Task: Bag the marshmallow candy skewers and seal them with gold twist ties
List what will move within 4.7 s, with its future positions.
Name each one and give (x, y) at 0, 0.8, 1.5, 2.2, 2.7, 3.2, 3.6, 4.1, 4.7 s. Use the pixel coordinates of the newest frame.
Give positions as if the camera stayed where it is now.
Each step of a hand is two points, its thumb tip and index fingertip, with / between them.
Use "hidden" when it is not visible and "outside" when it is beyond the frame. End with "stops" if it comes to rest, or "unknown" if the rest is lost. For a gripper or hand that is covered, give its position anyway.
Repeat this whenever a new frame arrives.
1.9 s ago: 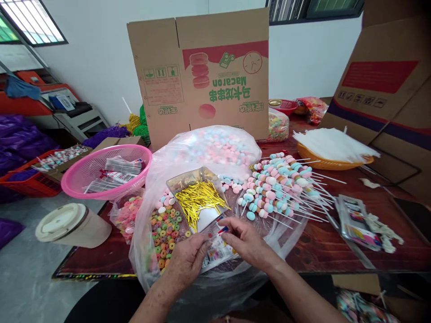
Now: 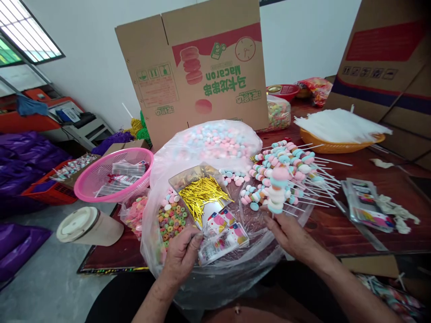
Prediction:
clear printed candy bag: (217, 223) (224, 229) (222, 234) (222, 235) (223, 235) (226, 237) (229, 241) (236, 244) (198, 233)
pastel marshmallow skewer: (277, 190) (262, 198) (255, 221) (255, 225) (253, 225) (247, 226) (239, 239) (237, 244) (200, 234)
left hand: (200, 237)/(204, 240) (224, 247)/(220, 245) (204, 244)/(212, 238) (203, 243)/(212, 243) (208, 240)/(207, 250) (220, 249)/(217, 231) (232, 254)/(227, 243) (244, 264)/(248, 240) (195, 202)/(198, 204)
right hand: (262, 220)/(258, 216) (228, 228)/(236, 241) (280, 223)/(271, 219) (294, 220)/(277, 212) (294, 219)/(280, 212) (288, 223)/(276, 218) (278, 237)/(268, 236) (258, 247)/(252, 250) (221, 256)/(232, 273)

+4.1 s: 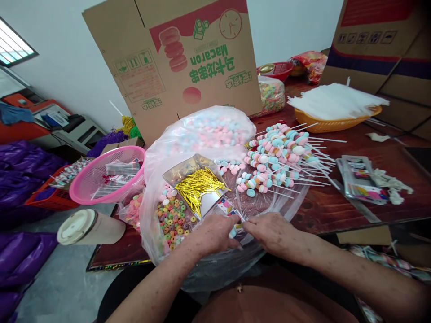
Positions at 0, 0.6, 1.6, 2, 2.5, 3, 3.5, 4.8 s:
clear printed candy bag: (233, 231) (193, 224) (187, 224) (195, 221) (188, 222) (201, 218) (221, 236) (201, 294)
pastel marshmallow skewer: (234, 231) (195, 225) (187, 224) (191, 220) (185, 221) (197, 219) (219, 242) (201, 294)
left hand: (241, 249)/(244, 226) (187, 194)/(191, 197) (168, 198)/(174, 207) (181, 199)/(192, 209) (207, 209)/(223, 217) (191, 224)/(186, 204) (223, 232)/(227, 242) (214, 249)/(206, 253)
right hand: (254, 231)/(249, 235) (217, 244)/(229, 258) (232, 234)/(224, 235) (222, 236)/(219, 240) (218, 235)/(215, 240) (230, 217)/(235, 228) (232, 225)/(240, 235) (226, 255)/(210, 256)

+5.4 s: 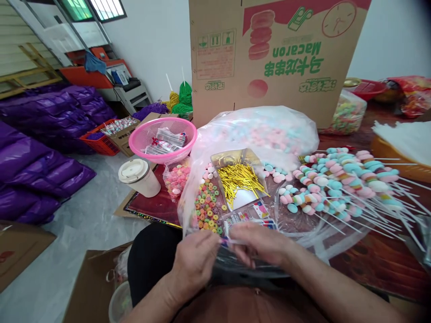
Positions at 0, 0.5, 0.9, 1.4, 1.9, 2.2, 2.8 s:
clear printed candy bag: (223, 242) (192, 244) (190, 246) (199, 240) (188, 239) (209, 232) (237, 231)
pastel marshmallow skewer: (223, 244) (192, 244) (190, 246) (199, 240) (188, 239) (209, 232) (237, 231)
gold twist tie: hidden hidden hidden hidden hidden (219, 210) (237, 208)
left hand: (217, 244)/(221, 237) (200, 217)/(201, 221) (196, 219)/(194, 223) (207, 215)/(207, 213) (196, 218)/(196, 218) (217, 212)/(217, 210) (247, 210)/(249, 212)
right hand: (229, 226)/(234, 243) (222, 202)/(220, 205) (215, 208)/(214, 210) (223, 208)/(220, 215) (218, 208)/(215, 211) (225, 213)/(224, 217) (247, 212)/(252, 221)

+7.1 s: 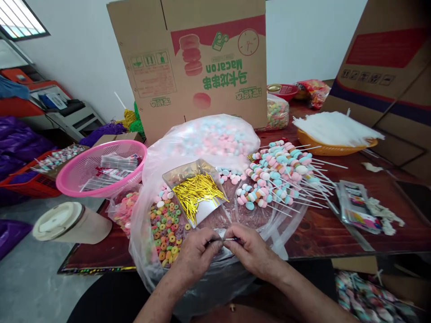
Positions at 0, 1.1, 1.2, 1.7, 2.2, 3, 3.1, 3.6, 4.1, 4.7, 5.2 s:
clear printed candy bag: (222, 237) (211, 224) (210, 225) (212, 227) (214, 227) (220, 234) (216, 223) (205, 222) (200, 211) (218, 234) (221, 241)
pastel marshmallow skewer: (253, 199) (253, 199) (257, 203) (248, 223) (247, 232) (245, 240) (235, 231) (207, 225) (198, 210) (214, 236) (219, 246)
left hand: (221, 242)/(221, 251) (194, 233)/(199, 230) (191, 234)/(197, 230) (192, 236)/(200, 232) (200, 225)/(203, 226) (211, 227)/(215, 227) (206, 210)/(206, 203) (206, 201)/(211, 211) (223, 220)/(237, 230) (218, 243)/(218, 232) (228, 241)/(230, 248)
right hand: (226, 240)/(227, 246) (275, 202)/(263, 196) (277, 210)/(266, 199) (290, 228)/(271, 221) (283, 238)/(265, 235) (275, 244)/(262, 248) (264, 243)/(255, 249) (224, 243)/(221, 255) (224, 242)/(219, 251) (248, 238)/(247, 249) (226, 235)/(228, 248)

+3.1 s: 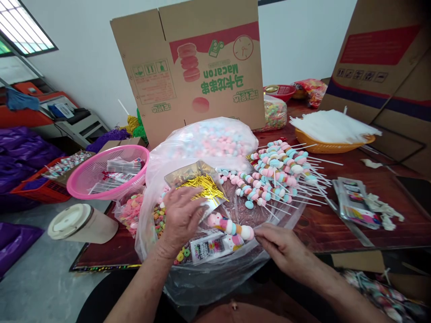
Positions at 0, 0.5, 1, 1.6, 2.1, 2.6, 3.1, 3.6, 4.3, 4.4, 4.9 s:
clear printed candy bag: (214, 221) (204, 220) (200, 210) (216, 232) (219, 238) (204, 289) (214, 264) (180, 270) (194, 278) (195, 279) (197, 272)
pastel marshmallow skewer: (231, 227) (205, 222) (197, 208) (212, 232) (217, 242) (202, 290) (214, 266) (175, 271) (188, 280) (189, 282) (191, 275)
gold twist tie: hidden hidden hidden hidden hidden hidden hidden (215, 194) (184, 243) (185, 245) (191, 246)
left hand: (204, 209)/(204, 202) (204, 200)/(209, 209) (222, 218)/(235, 227) (216, 240)/(218, 230) (226, 237)/(228, 244) (228, 255)/(225, 267) (208, 268)/(217, 261) (185, 239)/(186, 243) (197, 252)/(195, 257) (197, 255)/(193, 262) (195, 243)/(201, 244)
right hand: (259, 238)/(252, 245) (222, 239)/(220, 251) (223, 238)/(218, 248) (244, 233)/(244, 244) (224, 232)/(227, 245) (229, 257)/(215, 252) (219, 258)/(224, 276) (219, 195)/(218, 199) (195, 248)/(193, 249) (198, 249)/(196, 251) (199, 248)/(194, 239)

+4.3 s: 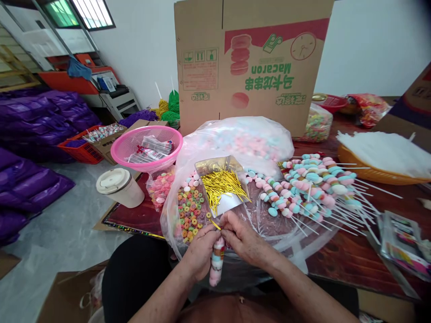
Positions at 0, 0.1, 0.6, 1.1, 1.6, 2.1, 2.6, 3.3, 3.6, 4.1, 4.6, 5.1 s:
clear printed candy bag: (217, 259) (218, 261) (221, 255) (224, 271) (226, 271) (231, 264) (227, 263) (232, 258) (224, 257) (236, 260) (219, 244) (241, 256)
pastel marshmallow skewer: (217, 259) (218, 261) (221, 255) (224, 271) (226, 271) (231, 264) (227, 263) (232, 258) (224, 257) (236, 260) (219, 244) (241, 256)
gold twist tie: (216, 225) (217, 228) (221, 230) (230, 238) (235, 232) (237, 230) (239, 232) (241, 226) (265, 206) (277, 219) (270, 212) (262, 235)
left hand: (222, 237)/(220, 241) (221, 241)/(217, 246) (225, 229)/(227, 231) (233, 247)/(232, 218) (235, 229)/(230, 228) (241, 227)/(239, 229) (231, 219)/(232, 224) (238, 224)/(240, 236) (236, 229)/(232, 240) (251, 266)/(253, 274) (229, 221)/(226, 224) (262, 236)/(257, 241)
right hand: (222, 233)/(220, 233) (225, 235)/(223, 236) (225, 234)/(219, 225) (230, 248)/(219, 241) (229, 236)/(234, 245) (239, 234)/(235, 238) (246, 230)/(242, 238) (237, 231)/(238, 242) (262, 212)/(258, 216) (248, 261)/(244, 263) (272, 212)/(268, 218) (258, 239)/(254, 247)

